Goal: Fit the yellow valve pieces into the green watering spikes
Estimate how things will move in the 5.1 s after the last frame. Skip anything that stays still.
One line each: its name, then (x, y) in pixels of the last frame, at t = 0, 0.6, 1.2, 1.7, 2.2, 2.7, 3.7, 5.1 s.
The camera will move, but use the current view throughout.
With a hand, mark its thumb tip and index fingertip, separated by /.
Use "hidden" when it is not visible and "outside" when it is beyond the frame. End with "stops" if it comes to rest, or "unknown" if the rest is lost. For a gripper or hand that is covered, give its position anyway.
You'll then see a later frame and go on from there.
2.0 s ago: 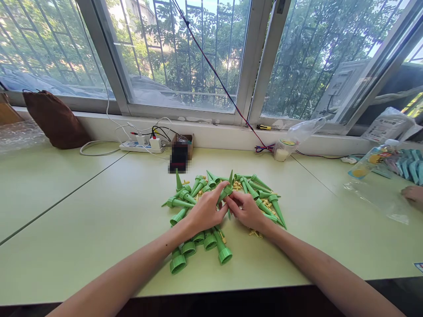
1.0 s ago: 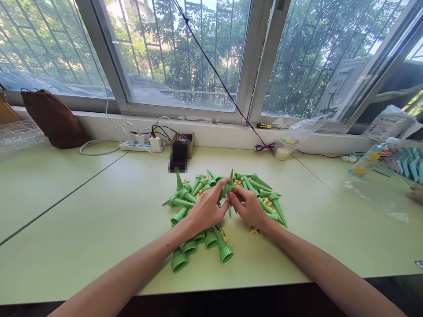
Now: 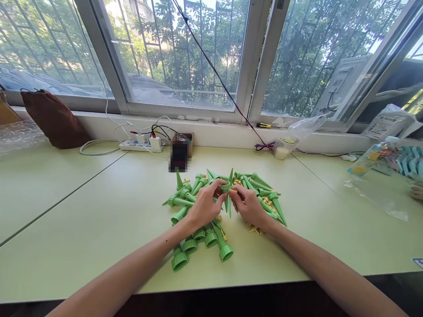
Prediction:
green watering spike: (223, 189) (221, 184) (211, 179) (205, 176) (209, 179) (210, 179) (213, 183) (215, 186)
yellow valve piece: (232, 191) (230, 186) hidden hidden (216, 211) (218, 211) (226, 184) (226, 186)
left hand: (226, 193)/(228, 185) (231, 189)/(225, 184) (223, 180)/(215, 178) (216, 178)/(210, 172) (218, 181)/(213, 174) (219, 181)/(214, 175) (220, 185)/(219, 178) (221, 188)/(220, 181)
right hand: (229, 191)/(233, 201) (238, 185)/(234, 193) (233, 187)/(233, 192) (219, 216)/(218, 215) (218, 221)/(219, 220) (219, 214)/(219, 216) (235, 189)/(228, 188) (234, 191)/(227, 190)

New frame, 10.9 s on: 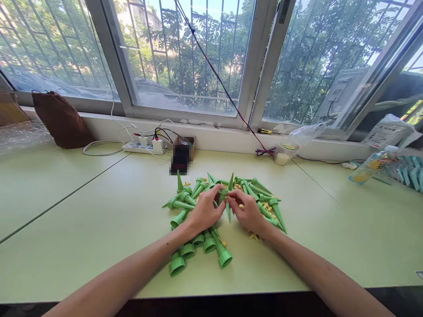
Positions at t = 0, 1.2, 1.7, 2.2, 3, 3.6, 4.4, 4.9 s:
right hand: (228, 198)/(228, 201) (230, 196)/(230, 203) (229, 196)/(230, 204) (229, 196)/(231, 204) (229, 196)/(230, 204) (228, 196)/(231, 204) (229, 195)/(230, 202) (231, 193)/(234, 207)

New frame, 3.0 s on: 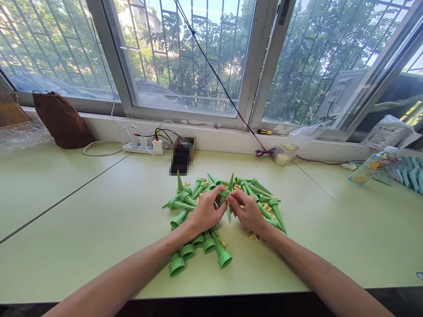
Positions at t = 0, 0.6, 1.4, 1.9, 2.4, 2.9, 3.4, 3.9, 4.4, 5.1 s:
right hand: (228, 197)/(230, 205) (228, 197)/(231, 205) (229, 196)/(230, 203) (231, 193)/(234, 208) (229, 197)/(222, 195) (230, 197)/(230, 199) (231, 195)/(230, 203) (229, 198)/(229, 196) stops

